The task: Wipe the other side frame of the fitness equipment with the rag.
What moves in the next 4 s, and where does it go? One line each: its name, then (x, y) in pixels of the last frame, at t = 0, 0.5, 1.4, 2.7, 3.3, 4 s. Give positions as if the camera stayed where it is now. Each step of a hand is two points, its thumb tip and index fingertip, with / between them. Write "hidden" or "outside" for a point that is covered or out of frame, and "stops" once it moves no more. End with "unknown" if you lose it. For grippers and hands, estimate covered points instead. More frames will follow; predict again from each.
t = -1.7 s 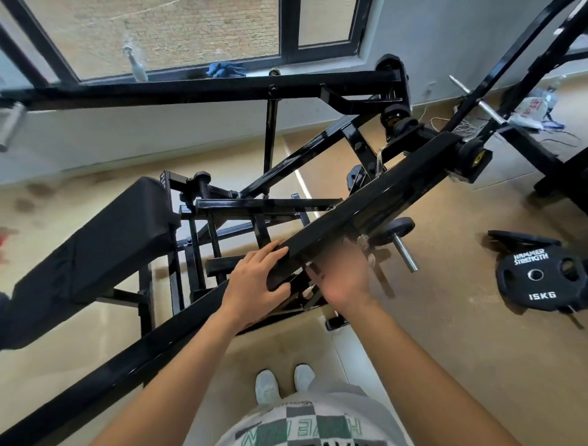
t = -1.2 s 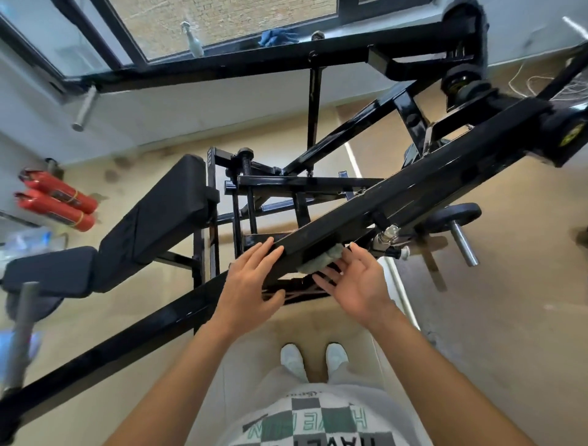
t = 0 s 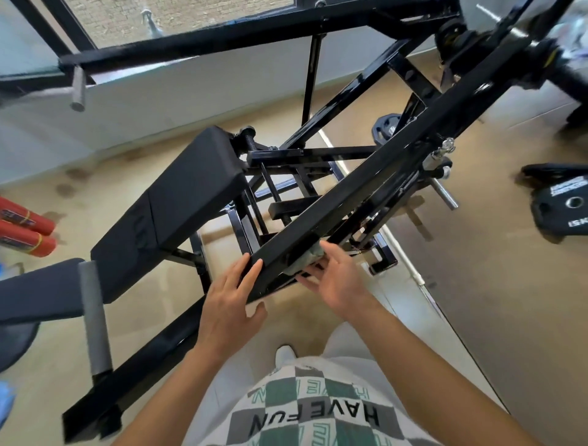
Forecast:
gray-green rag: (306, 258) (308, 256) (252, 303) (201, 352) (142, 400) (138, 405)
left hand: (261, 304)/(256, 262) (270, 310)/(257, 263) (197, 363)/(183, 325) (167, 396)/(163, 354) (105, 419)/(108, 385) (112, 418)/(108, 386)
right hand: (318, 245)/(305, 246) (328, 241)/(313, 243) (264, 287)/(254, 288) (215, 333)/(205, 333) (150, 382)/(146, 386) (147, 389)/(145, 388)

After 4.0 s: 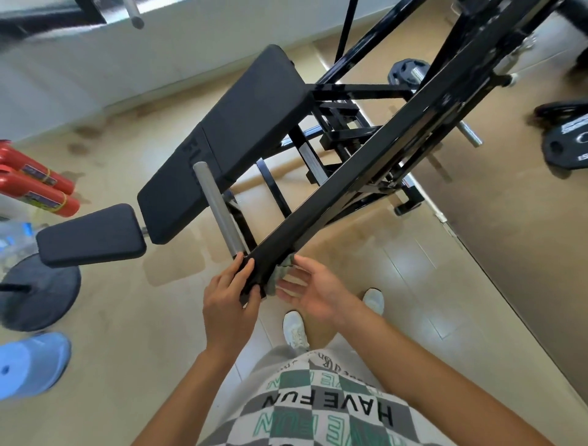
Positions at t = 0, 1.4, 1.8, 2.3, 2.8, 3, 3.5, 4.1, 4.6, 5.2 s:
gray-green rag: (279, 274) (454, 90) (465, 85) (515, 64) (506, 99) (523, 89) (565, 55) (546, 13) (524, 26) (536, 11)
left hand: (254, 288)/(249, 262) (402, 176)/(375, 145) (463, 119)/(452, 85) (465, 115)/(447, 82) (508, 113)/(501, 92) (526, 97)/(517, 86) (560, 55)/(560, 55) (541, 16)/(538, 15) (524, 40)/(518, 27) (536, 29)/(534, 11)
right hand: (289, 259)/(279, 263) (452, 90)/(460, 82) (466, 84)/(472, 75) (515, 68)/(526, 58) (507, 101)/(511, 99) (526, 101)/(519, 93) (584, 52)/(582, 50) (555, 20)/(565, 11) (533, 41)/(537, 28) (543, 24)/(544, 14)

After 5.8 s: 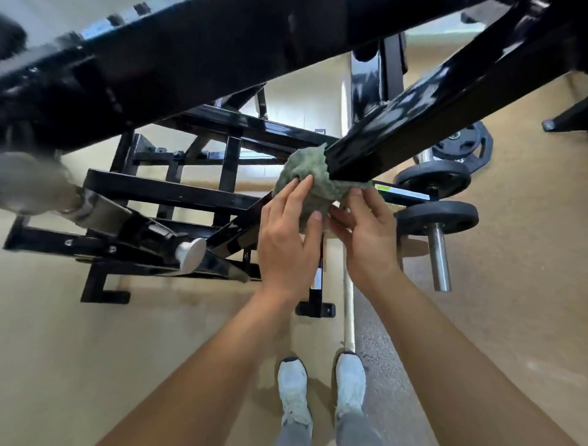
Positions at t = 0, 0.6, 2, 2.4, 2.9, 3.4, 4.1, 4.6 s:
gray-green rag: (314, 177) (257, 224) (339, 248) (202, 277) (160, 266) (151, 258) (191, 267) (226, 285)
left hand: (314, 212)/(303, 178) (261, 240)/(245, 220) (334, 269)/(334, 263) (181, 294)/(174, 288) (159, 283)/(146, 260) (126, 251)/(116, 248) (166, 262)/(175, 253) (217, 288)/(224, 281)
right hand: (351, 191)/(341, 183) (286, 229)/(279, 218) (359, 235)/(354, 225) (219, 274)/(212, 266) (169, 263)/(161, 251) (172, 268)/(173, 250) (197, 274)/(192, 267) (228, 290)/(225, 285)

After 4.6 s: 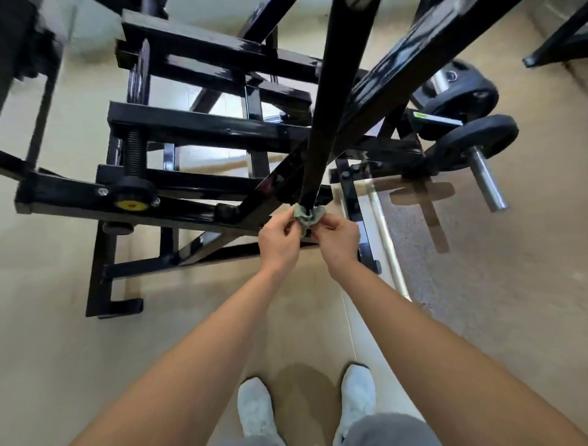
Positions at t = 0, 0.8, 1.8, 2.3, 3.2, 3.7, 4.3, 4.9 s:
gray-green rag: (309, 217) (303, 231) (252, 238) (260, 237) (191, 226) (179, 224) (236, 236) (288, 244)
left hand: (299, 221)/(306, 211) (297, 236)/(301, 235) (243, 239)/(237, 242) (259, 238)/(256, 238) (186, 239)/(180, 229) (181, 243)/(169, 227) (233, 236)/(234, 234) (281, 249)/(286, 245)
right hand: (309, 225)/(305, 218) (306, 234)/(300, 228) (261, 250)/(259, 238) (265, 248)/(261, 233) (201, 239)/(190, 218) (198, 224)/(177, 209) (241, 233)/(241, 230) (292, 245)/(290, 245)

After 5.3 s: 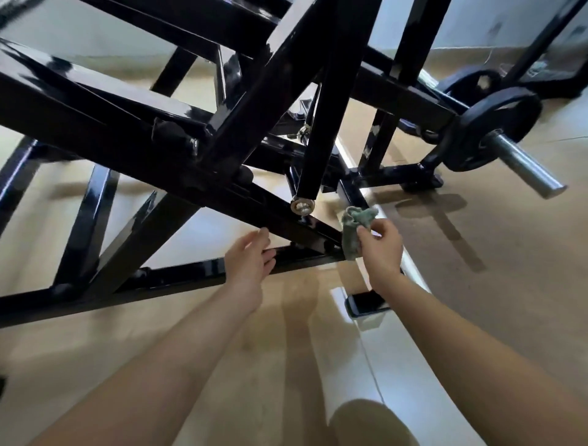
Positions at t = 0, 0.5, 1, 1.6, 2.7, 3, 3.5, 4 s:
gray-green rag: (356, 226) (350, 240) (326, 230) (292, 216) (294, 255) (242, 262) (255, 252) (219, 269)
left hand: (267, 230)/(265, 233) (262, 225)/(263, 227) (262, 225)/(264, 227) (262, 225)/(267, 227) (137, 217)/(121, 208) (137, 240)/(137, 221) (136, 234)/(134, 221) (136, 233)/(136, 220)
right hand: (360, 229)/(363, 230) (336, 262)/(338, 233) (300, 253)/(297, 211) (293, 255)/(291, 218) (280, 280)/(281, 255) (232, 300)/(225, 266) (240, 282)/(244, 250) (231, 299)/(211, 279)

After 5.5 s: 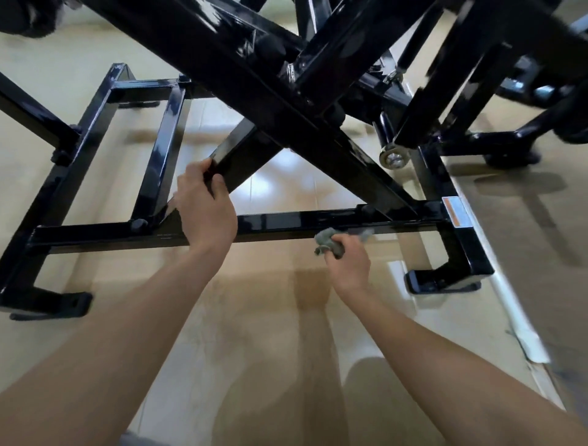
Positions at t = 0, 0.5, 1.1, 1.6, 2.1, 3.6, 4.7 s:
gray-green rag: (333, 241) (411, 231) (422, 204) (462, 201) (463, 234) (470, 237) (461, 251)
left hand: (215, 173)/(210, 160) (338, 209)/(291, 183) (348, 173)/(346, 186) (345, 170)/(344, 183) (437, 248)/(437, 233) (406, 205)/(405, 204) (400, 211)/(406, 205)
right hand: (326, 250)/(330, 240) (423, 230)/(426, 228) (421, 213)/(415, 204) (483, 203)/(479, 203) (471, 246)/(463, 229) (476, 245)/(469, 232) (468, 273)/(465, 273)

